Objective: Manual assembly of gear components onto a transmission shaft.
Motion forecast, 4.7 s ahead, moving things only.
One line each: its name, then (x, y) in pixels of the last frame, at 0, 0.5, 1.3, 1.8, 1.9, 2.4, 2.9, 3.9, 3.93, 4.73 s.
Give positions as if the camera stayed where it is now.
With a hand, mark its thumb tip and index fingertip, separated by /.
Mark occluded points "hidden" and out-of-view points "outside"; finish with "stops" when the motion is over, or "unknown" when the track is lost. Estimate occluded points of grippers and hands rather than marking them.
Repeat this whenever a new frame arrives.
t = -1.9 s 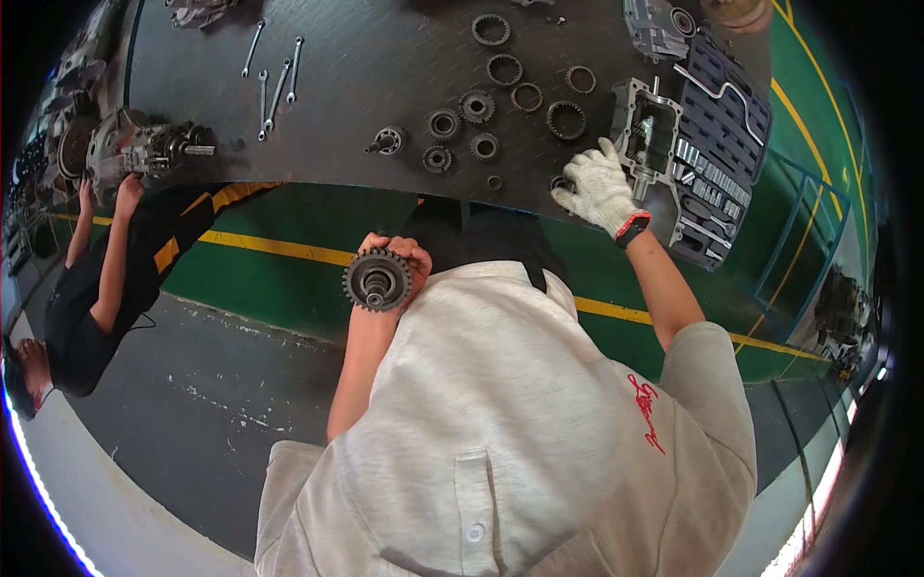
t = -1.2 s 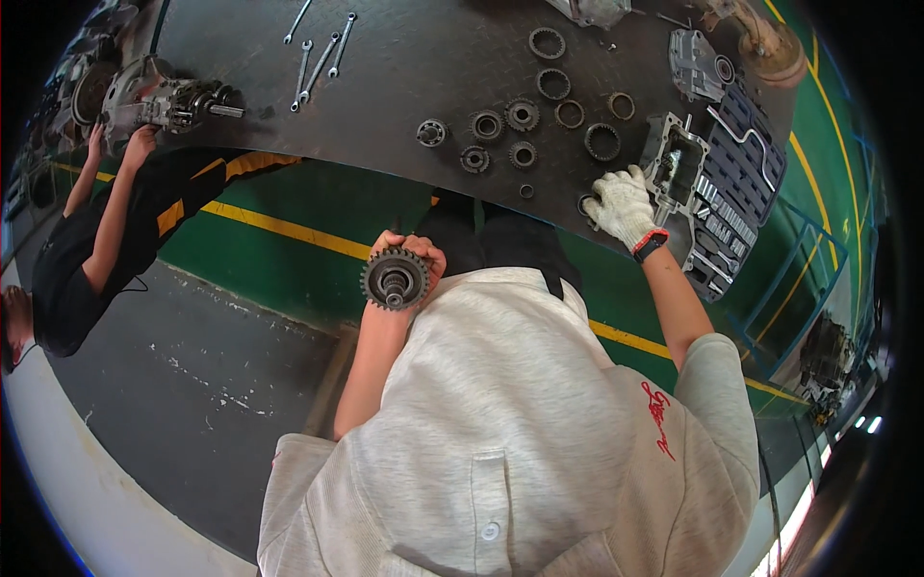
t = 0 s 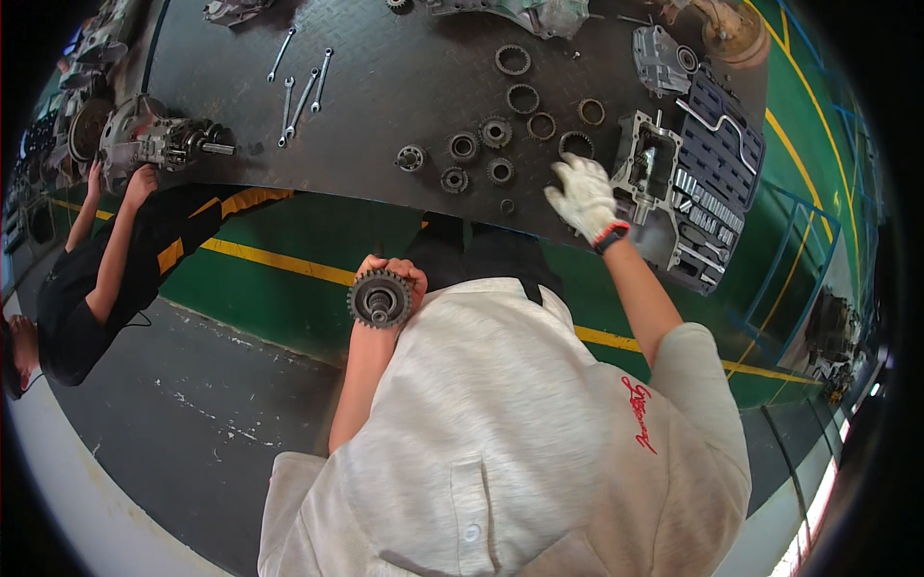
long splined shaft with gear: (380, 299) (371, 300) (403, 301) (499, 251) (510, 250) (484, 232) (441, 236) (403, 250) (402, 249) (378, 247)
shaft with gear cluster and bearing: (410, 159) (410, 159) (410, 159) (410, 159) (410, 159) (410, 159) (410, 159) (410, 159) (410, 159) (438, 143)
small needle roller bearing: (507, 206) (507, 206) (392, 376) (498, 305) (517, 296) (515, 292) hidden hidden hidden hidden
left hand: (378, 262)/(377, 277) (379, 266)/(374, 281) (394, 272)/(404, 281) (469, 221)/(508, 216) (477, 217)/(518, 213) (468, 205)/(475, 215) (443, 216)/(447, 229) (376, 229)/(382, 236) (374, 231)/(380, 238) (346, 235)/(364, 227)
right hand: (552, 191)/(559, 167) (569, 241)/(579, 221) (395, 383)/(381, 370) (490, 318)/(487, 292) (510, 316)/(506, 279) (505, 308)/(518, 272) (473, 304)/(481, 287) (429, 195)/(440, 134) (421, 194)/(431, 133) (420, 157)/(437, 139)

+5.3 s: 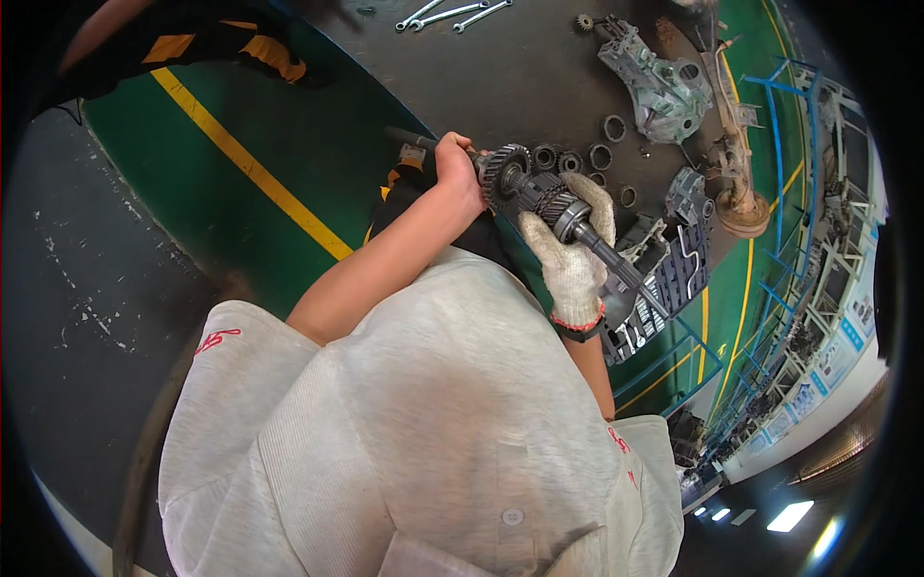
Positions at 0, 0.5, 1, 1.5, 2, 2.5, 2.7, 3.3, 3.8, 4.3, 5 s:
long splined shaft with gear: (469, 159) (531, 142) (583, 130) (706, 185) (759, 267) (770, 307) (714, 281) (578, 217) (486, 247) (482, 283) (450, 317)
shaft with gear cluster and bearing: (577, 228) (620, 248) (677, 275) (702, 314) (734, 400) (732, 383) (718, 341) (625, 273) hidden hidden (511, 251)
left hand: (471, 136)/(478, 148) (538, 121)/(537, 143) (624, 141)/(616, 161) (731, 211)/(719, 222) (766, 282)/(770, 295) (766, 348)/(779, 351) (739, 362)/(749, 347) (619, 294)/(653, 280) (578, 214)/(572, 192) (538, 217)/(526, 219) (534, 217)/(531, 224)
right hand: (521, 220)/(563, 182) (579, 239)/(629, 206) (696, 303)/(679, 245) (725, 322)/(728, 283) (740, 397)/(762, 358) (749, 390)/(769, 338) (737, 332)/(749, 315) (615, 235)/(622, 211) (560, 225)/(551, 213) (545, 218)/(539, 213) (546, 239)/(534, 233)

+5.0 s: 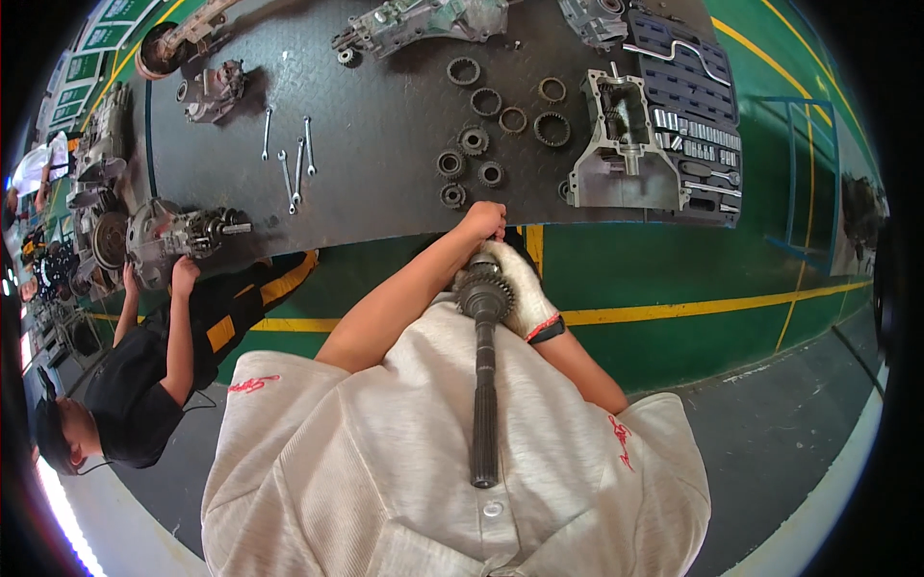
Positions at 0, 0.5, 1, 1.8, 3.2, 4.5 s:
long splined shaft with gear: (485, 353) (501, 352) (503, 341) (573, 308) (637, 313) (561, 282)
brass synchronizer ring: (552, 89) (552, 89) (552, 89) (552, 89) (550, 95) (608, 266)
left hand: (502, 206)/(503, 214) (485, 216)/(494, 216) (494, 224)/(500, 218) (485, 198)/(486, 181) (536, 113)/(548, 88) (573, 280)/(608, 246)
right hand: (486, 238)/(470, 246) (505, 242)/(488, 245) (502, 287)/(485, 237) (569, 257)/(539, 228) (644, 279)/(628, 248) (609, 218)/(577, 207)

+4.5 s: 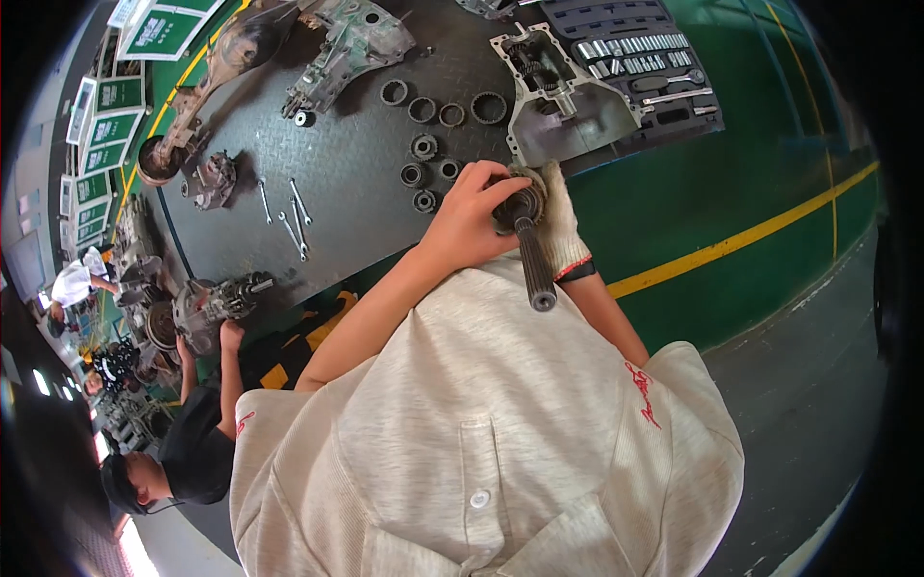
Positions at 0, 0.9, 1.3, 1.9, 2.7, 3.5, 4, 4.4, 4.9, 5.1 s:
long splined shaft with gear: (528, 242) (528, 224) (598, 245) (613, 249) (633, 235) (606, 241) (612, 236) (618, 232) (633, 248) (627, 246)
brass synchronizer ring: (520, 199) hidden hidden (559, 228) (587, 210) hidden hidden hidden hidden hidden
splined synchronizer hub: (426, 202) (426, 202) (426, 202) (426, 202) (428, 202) (554, 239) (617, 290) (583, 286) (569, 295) (563, 295)
left hand: (518, 232)/(531, 184) (518, 232)/(518, 185) (552, 268)/(553, 218) (422, 186)/(400, 163) (431, 191)/(395, 167) (556, 262)/(547, 192) (599, 308)/(638, 252) (589, 300)/(602, 242) (588, 313)/(601, 260) (586, 314)/(593, 260)
right hand: (549, 162)/(515, 165) (527, 192)/(519, 179) (572, 217)/(549, 212) (587, 213)/(565, 206) (605, 200)/(587, 195) (573, 197)/(556, 194) (560, 204)/(543, 199) (560, 205)/(545, 199) (562, 211)/(547, 204) (564, 214)/(550, 206)

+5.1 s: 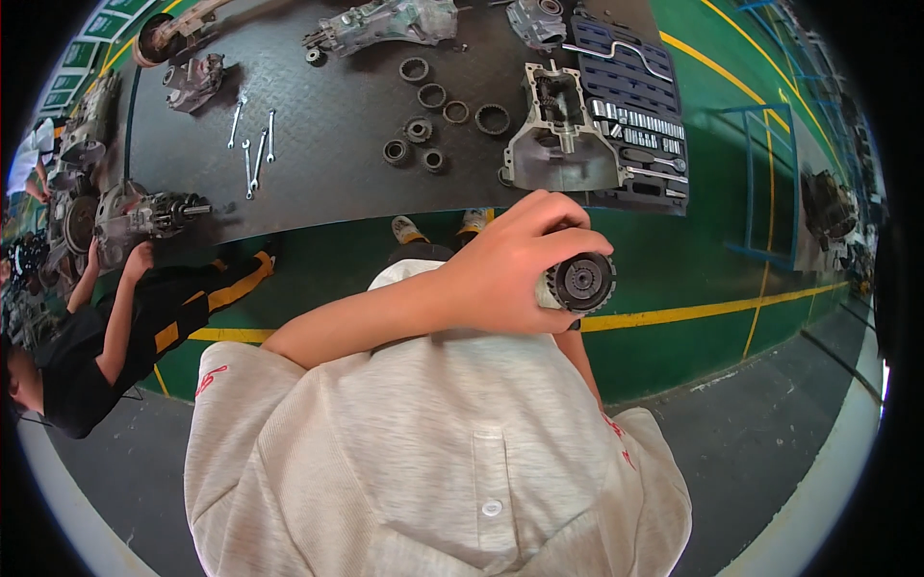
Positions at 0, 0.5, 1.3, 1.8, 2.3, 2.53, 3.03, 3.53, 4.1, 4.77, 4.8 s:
long splined shaft with gear: (582, 278) (574, 272) (551, 265) (538, 260) (552, 281) (566, 279) (583, 275) (595, 274) (555, 322) (545, 304) (545, 304)
shaft with gear cluster and bearing: hidden hidden hidden hidden hidden hidden hidden (521, 231) (481, 260) (460, 261) (458, 261)
brass synchronizer ring: hidden hidden hidden (507, 241) (522, 262) (532, 261) (547, 258) (548, 251) (509, 285) (489, 281) (489, 280)
splined synchronizer hub: (580, 278) (546, 262) (566, 280) (336, 162) (353, 179) stops
left hand: (574, 310)/(604, 260) (539, 286)/(569, 241) (559, 315)/(588, 236) (349, 169)/(332, 152) (363, 188)/(350, 169) (378, 178)/(359, 154) (417, 167)/(397, 139) (496, 254)/(524, 210) (484, 272)/(501, 251) (477, 271)/(482, 254) (476, 271)/(481, 254)
right hand: (533, 233)/(523, 223) (544, 232)/(535, 221) (524, 218)/(506, 215) (521, 224)/(504, 219) (540, 246)/(516, 238) (552, 241)/(525, 233) (568, 240)/(539, 230) (573, 221)/(522, 208) (513, 265)/(486, 249) (484, 254)/(469, 238) (484, 254)/(469, 238)

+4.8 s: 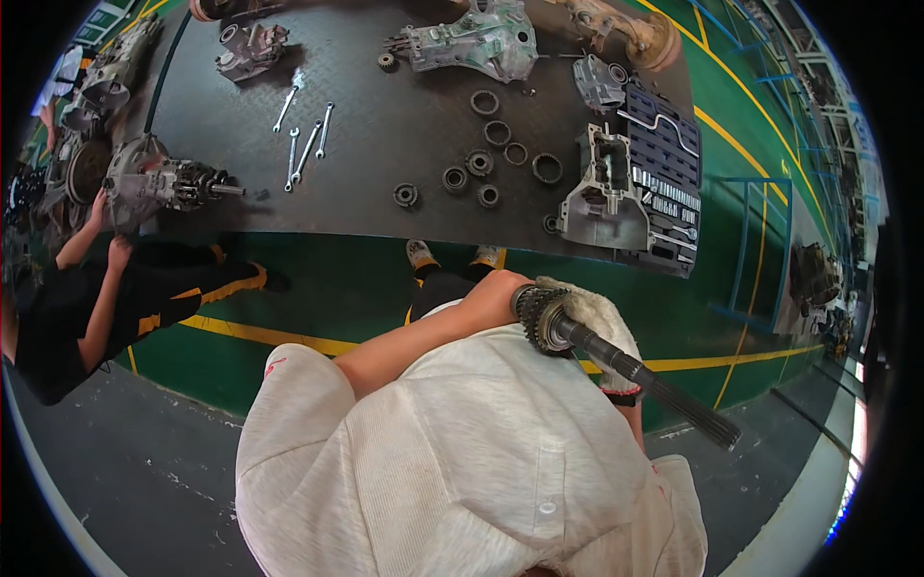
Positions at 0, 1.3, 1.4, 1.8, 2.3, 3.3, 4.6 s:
long splined shaft with gear: (599, 351) (601, 328) (603, 322) (600, 299) (602, 279) (627, 256) (696, 212)
shaft with gear cluster and bearing: (527, 303) (500, 282) (492, 281) (479, 268) (487, 257) (492, 253) (522, 236)
brass synchronizer ring: (553, 325) (540, 299) (529, 296) (517, 280) (531, 267) (530, 254) (570, 228)
helical steel gear: (455, 179) (455, 179) (455, 179) (454, 173) (457, 166) (807, 389) (578, 256)
left hand: (534, 313)/(540, 298) (513, 291)/(511, 278) (508, 288)/(505, 277) (497, 270)/(484, 261) (500, 262)/(490, 252) (513, 265)/(511, 251) (534, 248)/(530, 236)
right hand: (569, 304)/(545, 285) (510, 210)/(520, 172) (477, 211)/(476, 177) (463, 186)/(448, 172) (462, 180)/(459, 150) (797, 390)/(864, 275) (555, 299)/(613, 196)

